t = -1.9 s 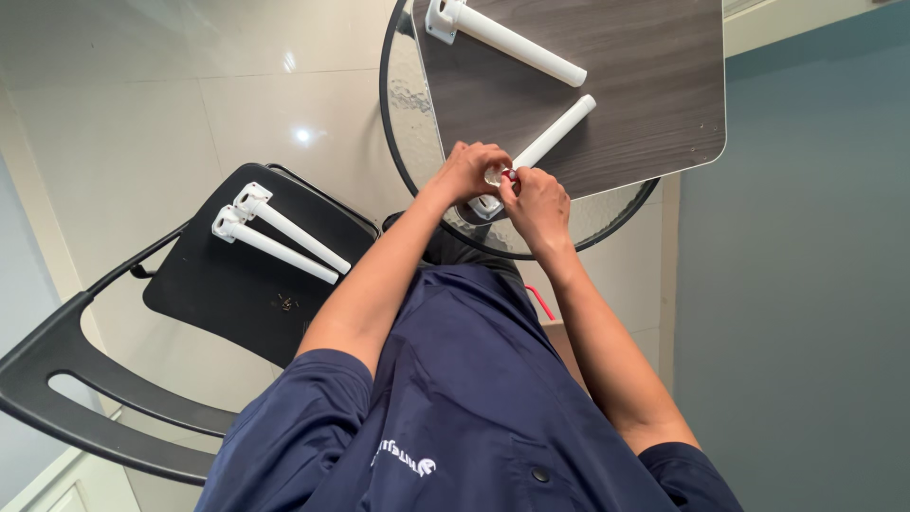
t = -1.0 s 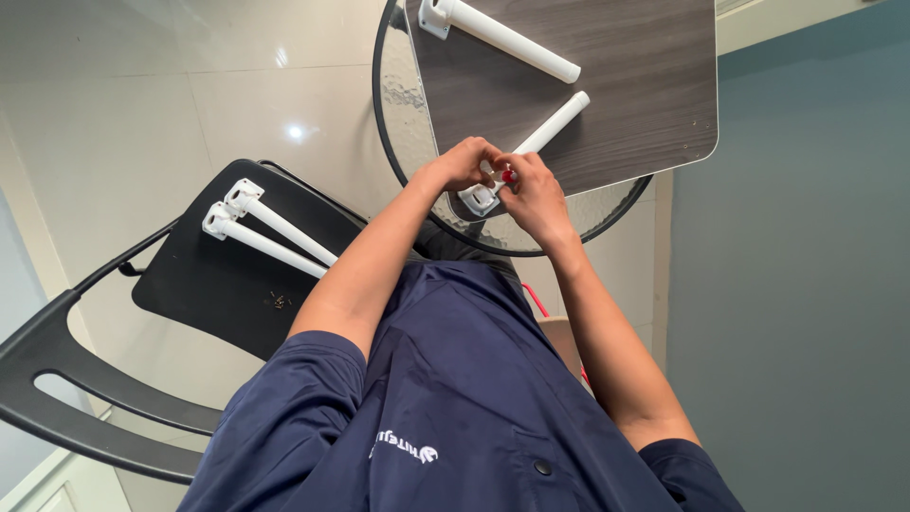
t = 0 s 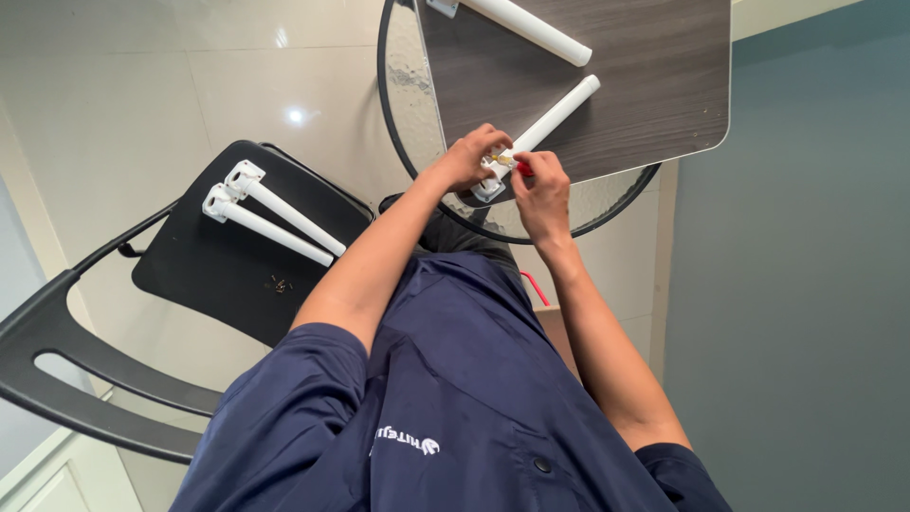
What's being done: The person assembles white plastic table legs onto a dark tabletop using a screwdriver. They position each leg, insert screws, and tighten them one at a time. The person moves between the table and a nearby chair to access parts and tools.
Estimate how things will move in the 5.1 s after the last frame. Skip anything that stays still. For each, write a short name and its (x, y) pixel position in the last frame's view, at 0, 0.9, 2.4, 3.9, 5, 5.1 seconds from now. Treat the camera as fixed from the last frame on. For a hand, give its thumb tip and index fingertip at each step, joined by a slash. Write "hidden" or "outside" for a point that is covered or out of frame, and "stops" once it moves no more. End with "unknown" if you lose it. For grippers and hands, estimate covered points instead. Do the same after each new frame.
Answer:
small screwdriver with red cap and yellow shaft: (512, 164) (483, 183) (481, 182) (522, 165) (515, 193) (518, 199)
left hand: (494, 180)/(508, 149) (459, 184)/(466, 170) (478, 185)/(487, 158) (519, 168)/(503, 163) (521, 198)/(515, 186) (520, 200)/(518, 189)
right hand: (514, 168)/(515, 157) (479, 189)/(487, 178) (469, 186)/(481, 165) (521, 170)/(520, 152) (526, 198)/(515, 188) (523, 209)/(519, 195)

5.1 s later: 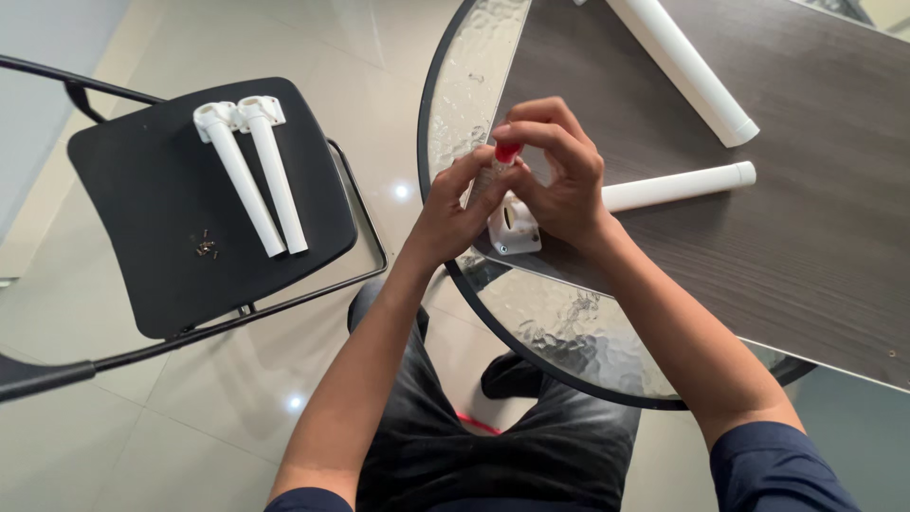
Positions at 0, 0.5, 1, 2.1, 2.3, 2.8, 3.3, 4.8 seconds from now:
small screwdriver with red cap and yellow shaft: (502, 159) (506, 164) (545, 173) (543, 161) (547, 163) (547, 152) (564, 144) (583, 148)
left hand: (510, 178)/(514, 159) (508, 179)/(514, 165) (523, 182)/(535, 153) (534, 184)/(540, 150) (537, 188)/(537, 161) (540, 182)/(540, 151) (550, 170)/(558, 137) (546, 175)/(559, 149)
right hand: (499, 168)/(501, 132) (515, 159)/(501, 133) (555, 162)/(563, 133) (546, 169)/(565, 127) (530, 174)/(561, 132) (534, 172)/(572, 125) (562, 159)/(593, 111) (576, 152)/(608, 85)

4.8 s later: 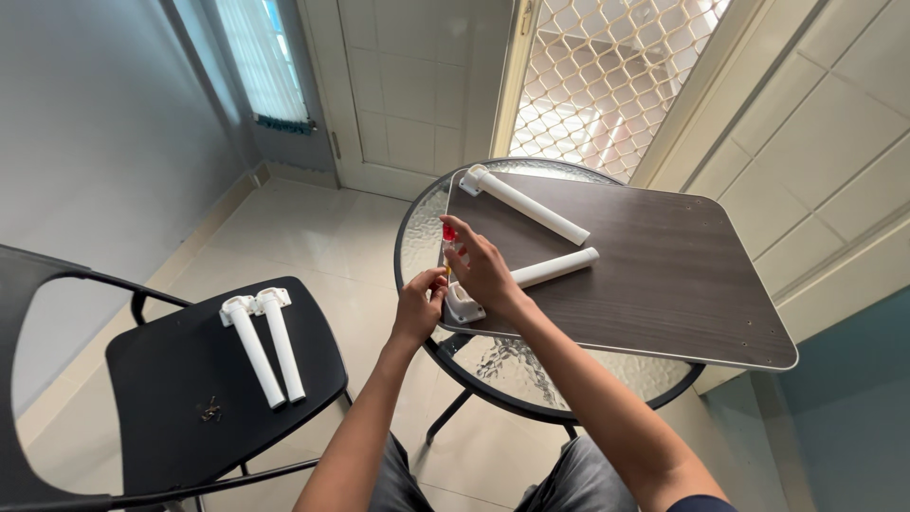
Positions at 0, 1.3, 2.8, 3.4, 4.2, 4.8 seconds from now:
small screwdriver with red cap and yellow shaft: (448, 249) (474, 246) hidden hidden (484, 239) (445, 261)
left hand: (444, 286)/(447, 268) (467, 279)/(468, 261) (478, 283)/(485, 286) (484, 295)/(486, 301) (459, 302)/(466, 293) (404, 284)/(398, 287)
right hand: (446, 253)/(447, 214) (478, 242)/(478, 239) (490, 272)/(501, 260) (507, 259)/(514, 255) (490, 237)/(488, 226) (464, 269)/(468, 276)

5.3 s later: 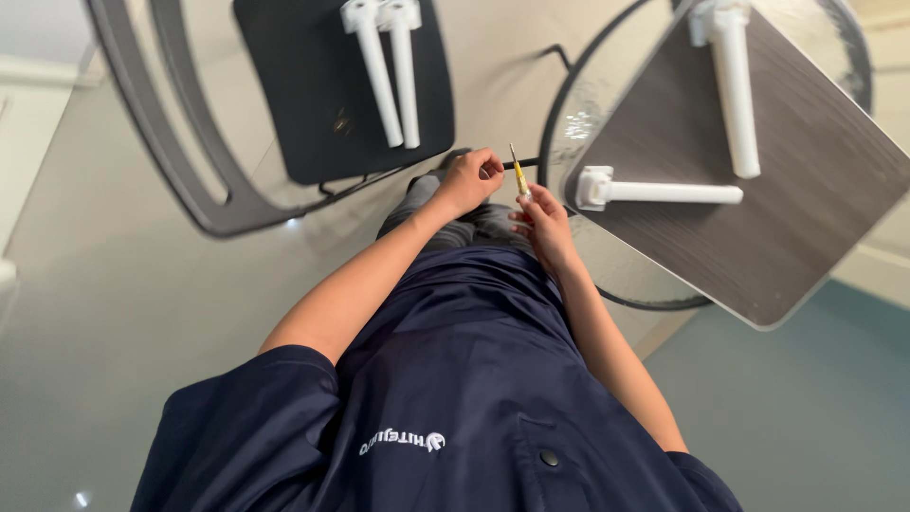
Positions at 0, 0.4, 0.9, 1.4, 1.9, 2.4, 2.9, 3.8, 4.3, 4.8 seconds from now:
small screwdriver with red cap and yellow shaft: (520, 178) (458, 172) (387, 144) (333, 103) (311, 111) (348, 126) (485, 230) (544, 261) (542, 228) (556, 205)
left hand: (502, 174)/(498, 170) (391, 188)/(385, 188) (327, 122)/(325, 125) (321, 115)/(295, 99) (317, 127)/(310, 116) (326, 124)/(314, 109) (453, 189)/(459, 174) (514, 200)/(527, 171) stops
right hand: (525, 199)/(521, 185) (451, 188)/(452, 187) (377, 146)/(376, 149) (324, 108)/(322, 98) (316, 119)/(310, 107) (342, 123)/(341, 115) (477, 221)/(479, 219) (535, 275)/(545, 263) (535, 237)/(549, 226) (550, 205)/(561, 200)

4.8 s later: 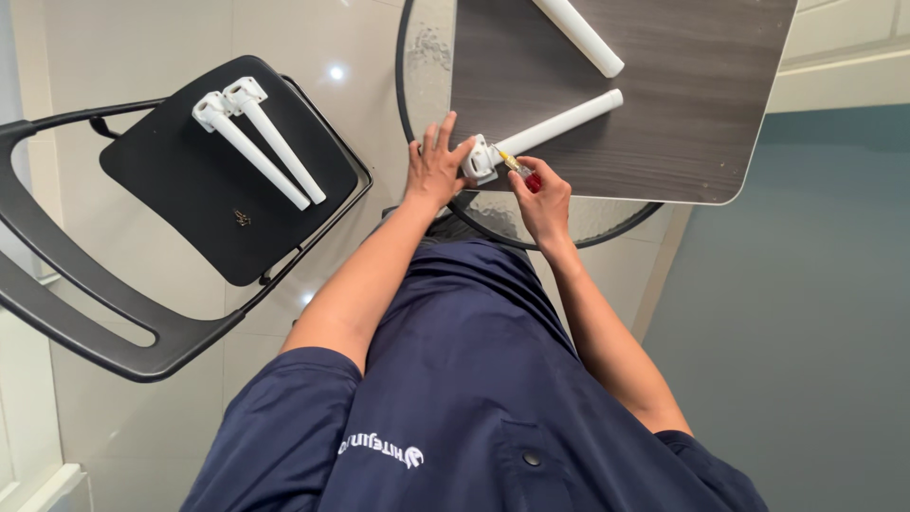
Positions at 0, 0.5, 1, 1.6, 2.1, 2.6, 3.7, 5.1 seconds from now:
small screwdriver with red cap and yellow shaft: (518, 168) (502, 163) (497, 152) (495, 144) (486, 141) stops
right hand: (511, 173)/(520, 160) (496, 163)/(504, 149) (492, 153)/(500, 140) (494, 146)/(508, 148) (489, 133)/(503, 146) (495, 140)/(505, 132) (493, 155)/(486, 131) (487, 143)/(498, 127)

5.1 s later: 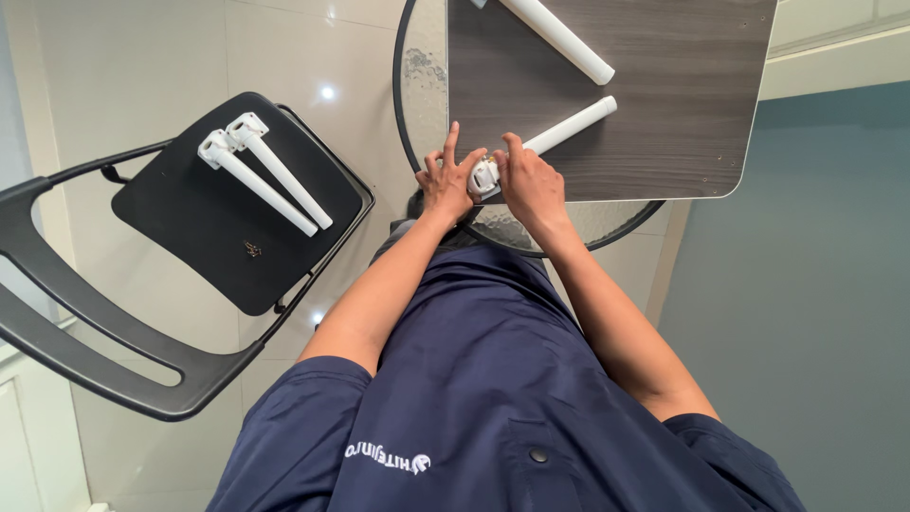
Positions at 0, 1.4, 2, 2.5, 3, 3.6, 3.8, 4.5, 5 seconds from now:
left hand: (468, 201)/(485, 154) (472, 203)/(490, 160) (472, 204)/(489, 158) (471, 204)/(489, 161) (470, 206)/(487, 159) (475, 206)/(479, 153) (479, 201)/(471, 151) (469, 163)/(477, 161) (466, 163)/(471, 159)
right hand: (499, 157)/(508, 141) (510, 162)/(511, 137) (505, 161)/(504, 140) (503, 163)/(504, 143) (499, 154)/(511, 154) (496, 159)/(500, 148) (492, 162)/(500, 149) (499, 165)/(501, 158) (492, 167)/(508, 147)

